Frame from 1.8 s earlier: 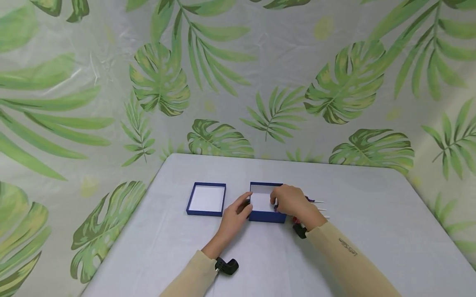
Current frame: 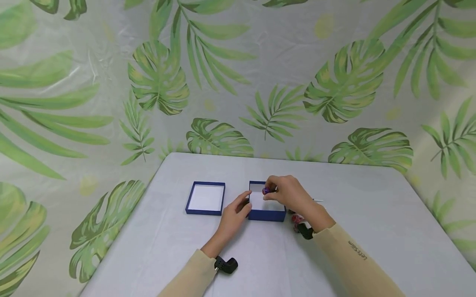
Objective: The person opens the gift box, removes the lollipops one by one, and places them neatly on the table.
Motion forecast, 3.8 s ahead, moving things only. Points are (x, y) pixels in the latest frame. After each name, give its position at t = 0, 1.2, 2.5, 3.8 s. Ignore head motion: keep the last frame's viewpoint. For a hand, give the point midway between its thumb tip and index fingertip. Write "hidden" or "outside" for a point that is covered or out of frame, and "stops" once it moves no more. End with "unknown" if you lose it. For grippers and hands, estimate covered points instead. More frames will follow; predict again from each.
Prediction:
purple-wrapped lollipop: (266, 191) (284, 195) (308, 216) (312, 224)
right hand: (268, 193) (293, 195) (317, 218) (321, 223)

